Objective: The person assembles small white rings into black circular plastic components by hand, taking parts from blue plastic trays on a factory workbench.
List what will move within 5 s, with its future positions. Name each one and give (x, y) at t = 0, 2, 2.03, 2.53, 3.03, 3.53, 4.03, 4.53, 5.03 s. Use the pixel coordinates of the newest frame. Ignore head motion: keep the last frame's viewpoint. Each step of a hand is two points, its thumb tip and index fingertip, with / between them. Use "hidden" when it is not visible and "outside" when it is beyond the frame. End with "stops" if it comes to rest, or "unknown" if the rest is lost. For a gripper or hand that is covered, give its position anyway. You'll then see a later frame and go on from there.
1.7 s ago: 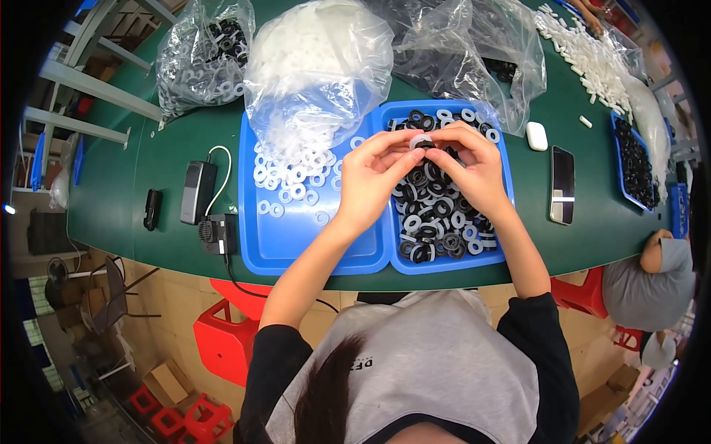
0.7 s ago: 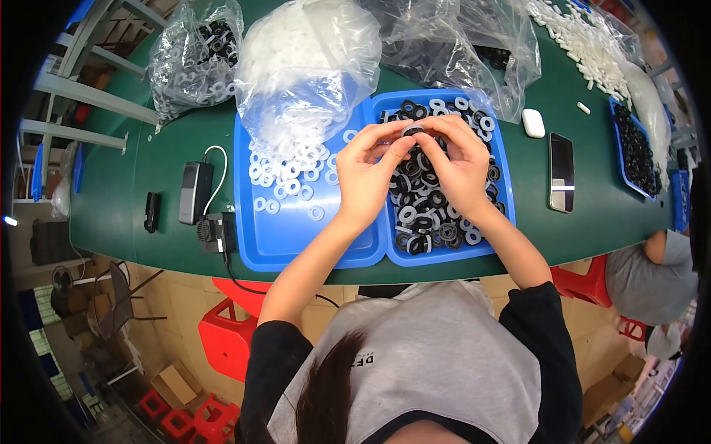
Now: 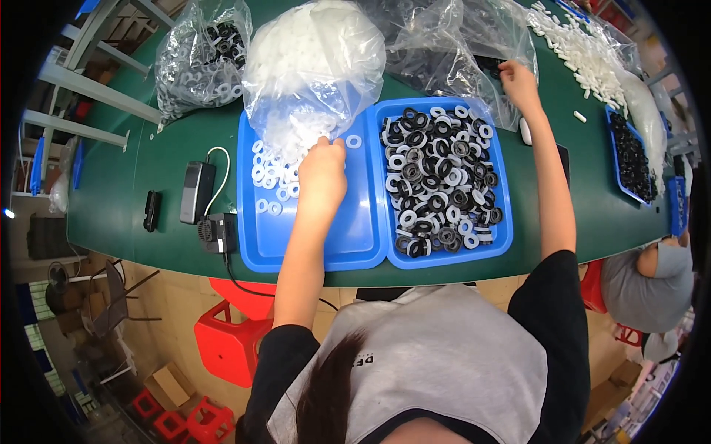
white plastic ring: hidden hidden hidden hidden (363, 151) (388, 147) (400, 137) (410, 139) (411, 144)
black circular plastic component: hidden hidden hidden hidden hidden (495, 67) (460, 102) (417, 143) (417, 147)
left hand: (331, 165)/(335, 157) (393, 145)/(395, 127) (388, 142)/(390, 124) (333, 183)/(338, 172) (369, 152)/(362, 146) (390, 148)/(390, 135) (392, 137)/(398, 121) (409, 150)/(409, 131) (408, 160)/(408, 138)
right hand: (506, 72)/(504, 64) (426, 138)/(431, 126) (428, 133)/(433, 121) (494, 67)/(494, 63) (483, 74)/(483, 64) (492, 73)/(494, 60) (463, 113)/(460, 91) (416, 154)/(422, 131) (417, 162)/(424, 135)

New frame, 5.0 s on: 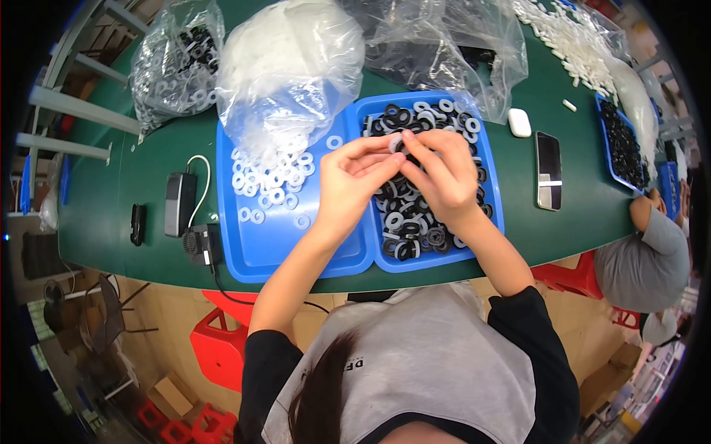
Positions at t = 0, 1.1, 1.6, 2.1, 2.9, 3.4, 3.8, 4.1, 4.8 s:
white plastic ring: (334, 142) (334, 142) (334, 142) (334, 142) (334, 142) (336, 143) (333, 143) (349, 139) (356, 134)
black circular plastic component: hidden hidden hidden hidden hidden hidden hidden (492, 42) (406, 111)
left hand: (394, 160)/(394, 137) (399, 160)/(395, 139) (399, 158)/(399, 139) (392, 145)/(399, 137) (333, 158)/(322, 149) (335, 152)/(330, 140) (331, 144)/(326, 135) (342, 135)/(336, 135) (340, 127)/(349, 122)
right hand: (404, 162)/(410, 134) (405, 167)/(412, 142) (403, 163)/(411, 141) (404, 158)/(410, 136) (495, 76)/(488, 70) (478, 83)/(478, 76) (480, 62)/(480, 56) (491, 43)/(493, 32) (410, 113)/(397, 94)

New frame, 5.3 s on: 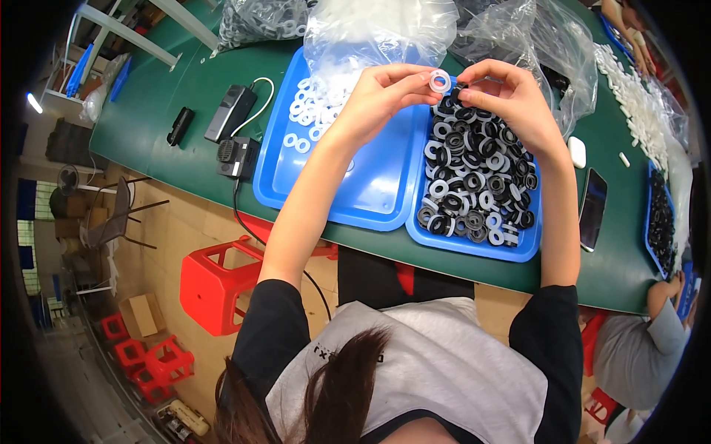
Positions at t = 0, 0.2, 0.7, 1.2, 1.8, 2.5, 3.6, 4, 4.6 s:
black circular plastic component: (460, 92) (458, 94) (454, 88) (457, 84) (450, 81) (453, 86) (462, 77) stops
white plastic ring: hidden hidden hidden hidden hidden hidden (392, 104) (428, 92) (425, 81)
left hand: (427, 76)/(439, 73) (431, 78)/(443, 74) (433, 79)/(443, 70) (430, 77)/(442, 73) (441, 87)/(447, 76) (443, 91)/(444, 82) (390, 102)/(386, 96) (422, 89)/(420, 83) (430, 88)/(426, 85)
right hand: (465, 95)/(460, 83) (466, 97)/(458, 83) (466, 90)/(460, 73) (467, 94)/(463, 75) (458, 91)/(458, 78) (460, 94)/(464, 86) (548, 99)/(549, 89) (547, 99)/(549, 96) (567, 69)/(568, 56)

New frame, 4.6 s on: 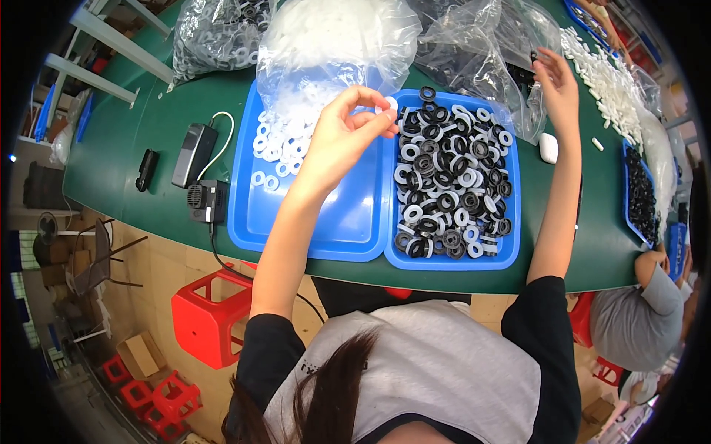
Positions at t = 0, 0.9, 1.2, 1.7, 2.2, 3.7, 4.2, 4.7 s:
white plastic ring: (388, 105) (391, 98) (399, 105) (403, 101) (404, 105) hidden hidden hidden
black circular plastic component: (534, 57) (432, 104) (428, 106) (411, 106) (409, 112) hidden hidden hidden
left hand: (394, 113)/(389, 109) (381, 94)/(391, 81) (390, 98)/(398, 91) (403, 107)/(405, 91) (409, 116)/(406, 91) (418, 140)/(416, 131) (325, 132)/(331, 127) (375, 135)/(362, 123)
right hand: (535, 65)/(535, 52) (435, 114)/(430, 78) (433, 121)/(434, 102) (418, 122)/(418, 89) (418, 123)/(422, 101) (451, 93)/(457, 73) (439, 109)/(431, 108) (484, 76)/(474, 73)

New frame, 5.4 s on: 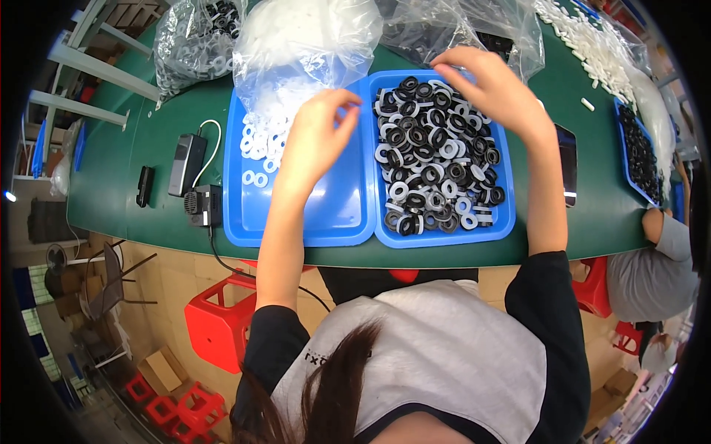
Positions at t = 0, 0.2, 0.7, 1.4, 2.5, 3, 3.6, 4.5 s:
white plastic ring: hidden hidden hidden hidden hidden (394, 153) (401, 165) (434, 132)
black circular plastic component: hidden hidden hidden hidden (439, 122) (417, 157) (405, 173) (435, 139)
left hand: (360, 120)/(363, 106) (328, 133)/(327, 120) (327, 139)/(326, 122) (333, 124)/(333, 114) (383, 105)/(389, 88) (365, 87)/(433, 100) (384, 97)/(450, 111) (435, 151)/(429, 122)
right hand: (440, 71)/(440, 64) (391, 156)/(387, 121) (448, 180)/(443, 168) (518, 84)/(512, 76) (442, 120)/(430, 113) (418, 162)/(412, 145) (408, 178)/(411, 154) (438, 146)/(436, 124)

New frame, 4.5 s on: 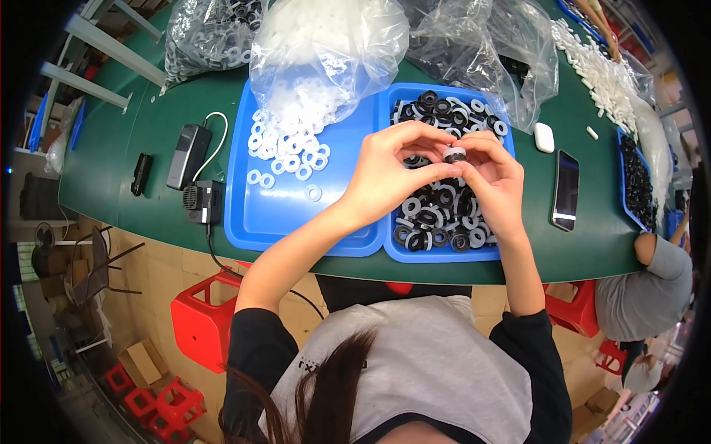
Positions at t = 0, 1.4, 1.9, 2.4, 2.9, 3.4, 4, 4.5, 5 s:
white plastic ring: hidden hidden hidden hidden hidden hidden (370, 122) (435, 130) (455, 144)
black circular plastic component: hidden hidden hidden hidden hidden hidden (526, 99) (465, 157) (457, 154)
left hand: (454, 171)/(450, 141) (443, 169)/(444, 154) (399, 128)/(397, 123) (318, 144)/(316, 126) (311, 147)/(313, 132) (319, 146)/(319, 137) (367, 120)/(372, 108) (430, 143)/(440, 117) (446, 148)/(448, 137)
right hand: (456, 166)/(457, 144) (453, 167)/(452, 152) (513, 105)/(513, 98) (501, 71)/(497, 62) (513, 88)/(511, 80) (514, 89)/(516, 86) (532, 102)/(531, 90) (467, 162)/(470, 144) (457, 162)/(467, 157)

